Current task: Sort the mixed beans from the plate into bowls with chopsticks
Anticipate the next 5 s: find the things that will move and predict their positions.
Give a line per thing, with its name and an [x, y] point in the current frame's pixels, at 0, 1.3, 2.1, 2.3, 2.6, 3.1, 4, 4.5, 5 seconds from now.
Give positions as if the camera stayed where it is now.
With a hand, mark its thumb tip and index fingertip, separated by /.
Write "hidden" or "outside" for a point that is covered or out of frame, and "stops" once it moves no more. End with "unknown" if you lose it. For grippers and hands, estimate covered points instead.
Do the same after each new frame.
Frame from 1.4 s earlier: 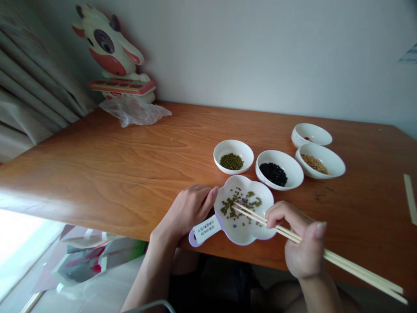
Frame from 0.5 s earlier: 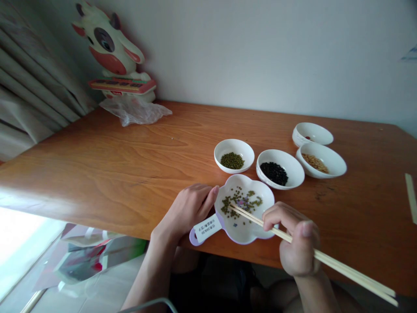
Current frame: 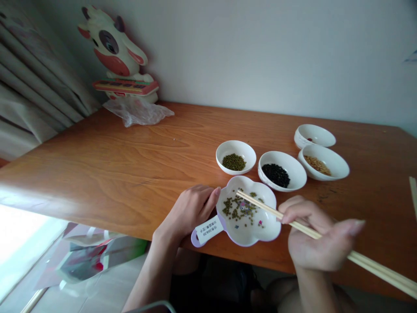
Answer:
pair of wooden chopsticks: [316, 235] [293, 236] [292, 236] [295, 237] [304, 237] [296, 242] [306, 246] [316, 199] [306, 247]
right hand: [366, 225]/[285, 227] [298, 217]/[262, 231] [296, 215]/[261, 230] [304, 216]/[263, 231] [325, 220]/[270, 231] [302, 225]/[263, 233] [317, 223]/[268, 235] [362, 177]/[282, 183] [331, 232]/[271, 235]

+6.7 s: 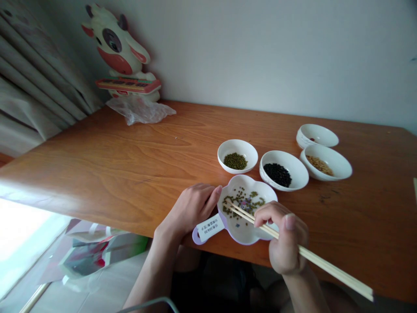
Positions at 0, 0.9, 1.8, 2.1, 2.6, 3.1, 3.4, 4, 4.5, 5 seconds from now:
pair of wooden chopsticks: [290, 243] [291, 243] [313, 224] [320, 236] [317, 236] [317, 239] stops
right hand: [287, 218]/[258, 231] [292, 221]/[257, 232] [362, 210]/[286, 208] [371, 235]/[299, 228] [357, 231]/[293, 227] [345, 231]/[287, 228] [342, 232]/[287, 232] [342, 233]/[285, 229] [338, 231]/[284, 228] [333, 230]/[280, 226]

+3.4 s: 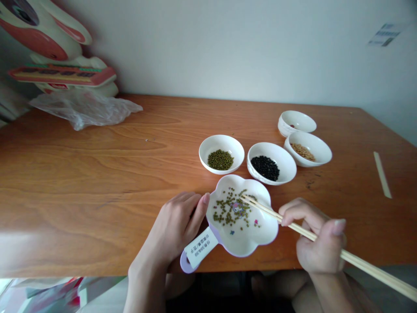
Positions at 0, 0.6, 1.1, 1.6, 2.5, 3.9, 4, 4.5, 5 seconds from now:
pair of wooden chopsticks: [318, 241] [318, 241] [318, 241] [315, 240] [313, 198] [334, 238] [335, 233] [312, 194] [291, 245]
right hand: [343, 228]/[285, 231] [346, 231]/[282, 228] [340, 229]/[280, 227] [334, 226]/[276, 226] [343, 170]/[271, 185] [364, 221]/[293, 228] [385, 218]/[298, 222] [362, 163]/[276, 180] [335, 242]/[274, 249]

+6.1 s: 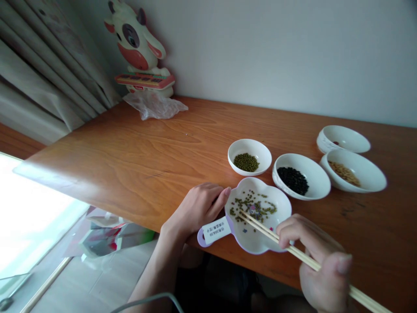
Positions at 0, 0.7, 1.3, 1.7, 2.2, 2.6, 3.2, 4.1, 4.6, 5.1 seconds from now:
pair of wooden chopsticks: [306, 260] [326, 255] [349, 247] [328, 275] [312, 270] [308, 270] [305, 269] [314, 257] [303, 256] [303, 263]
right hand: [356, 271]/[285, 257] [413, 270]/[299, 246] outside/[307, 224] [350, 266]/[287, 257] [318, 251]/[275, 252] [320, 256]/[276, 256] [318, 256]/[275, 255] [352, 251]/[281, 245] [328, 248]/[275, 244] [319, 254]/[272, 247]

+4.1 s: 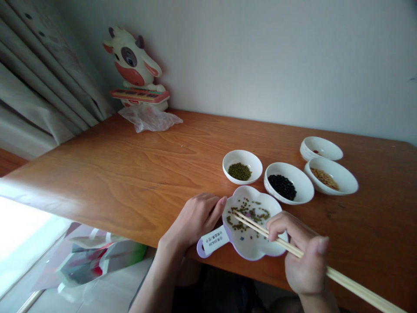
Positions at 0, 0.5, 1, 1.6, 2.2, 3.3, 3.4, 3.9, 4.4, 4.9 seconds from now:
pair of wooden chopsticks: [303, 256] [294, 256] [295, 263] [298, 266] [297, 261] [303, 266] [303, 267] [301, 269] [304, 273] [303, 272]
right hand: [330, 245]/[275, 248] [313, 246]/[270, 248] [306, 252]/[267, 252] [306, 258]/[268, 253] [299, 242]/[269, 250] [316, 254]/[273, 256] [319, 259]/[273, 257] [304, 251]/[267, 255] [316, 263]/[271, 260] [311, 258]/[269, 259]

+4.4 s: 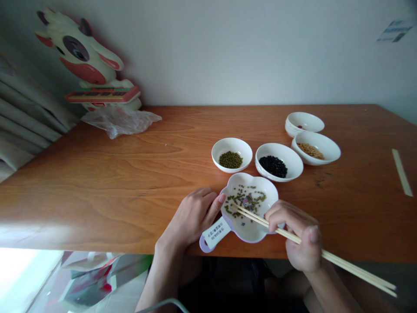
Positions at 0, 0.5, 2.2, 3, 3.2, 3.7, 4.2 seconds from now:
pair of wooden chopsticks: [304, 243] [304, 243] [327, 195] [342, 198] [335, 200] [329, 209] [327, 210]
right hand: [314, 233]/[274, 238] [310, 229]/[271, 238] [306, 180]/[306, 199] [314, 176]/[306, 203] [299, 184]/[295, 206] [292, 188]/[288, 214] [297, 187]/[287, 217]

